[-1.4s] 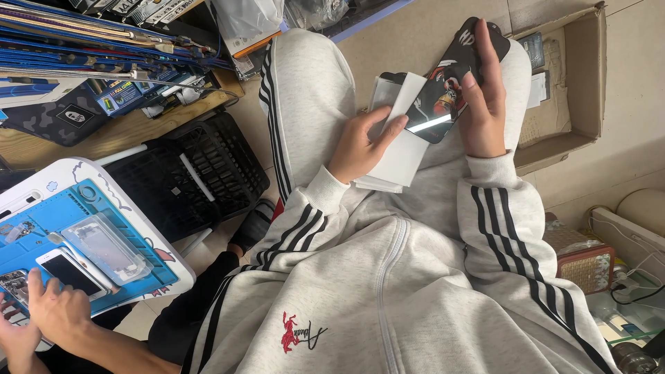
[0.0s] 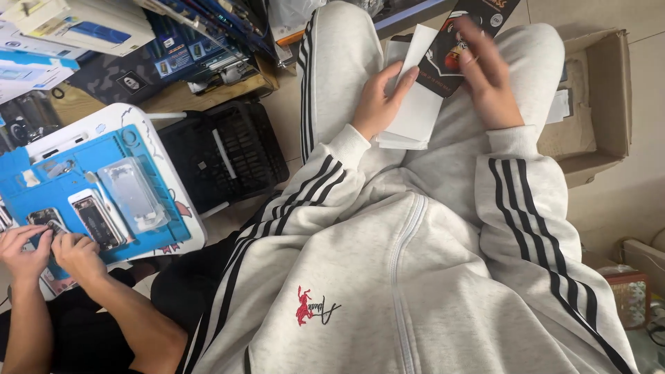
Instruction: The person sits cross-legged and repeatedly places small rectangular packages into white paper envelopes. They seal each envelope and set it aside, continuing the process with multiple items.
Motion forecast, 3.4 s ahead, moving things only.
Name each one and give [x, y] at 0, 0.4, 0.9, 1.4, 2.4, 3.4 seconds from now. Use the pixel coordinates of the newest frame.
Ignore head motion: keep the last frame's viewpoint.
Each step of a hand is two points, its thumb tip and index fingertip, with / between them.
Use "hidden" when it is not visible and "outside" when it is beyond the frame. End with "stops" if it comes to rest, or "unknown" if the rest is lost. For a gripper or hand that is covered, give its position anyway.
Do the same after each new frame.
stack of white paper envelopes: [412, 104] [411, 128] [399, 142] [394, 138] [411, 148] [411, 155]
black screen protector package: [460, 42] [466, 75] [454, 95] [446, 105] [468, 90] [494, 81]
left hand: [415, 72]/[422, 75] [416, 95]/[424, 94] [404, 117]/[411, 112] [398, 113]/[405, 107] [422, 126]/[430, 115] [422, 132]/[403, 143]
right hand: [463, 53]/[460, 25] [454, 99]/[441, 73] [469, 110]/[460, 85] [426, 151]/[412, 119] [463, 104]/[460, 99] [479, 94]/[485, 82]

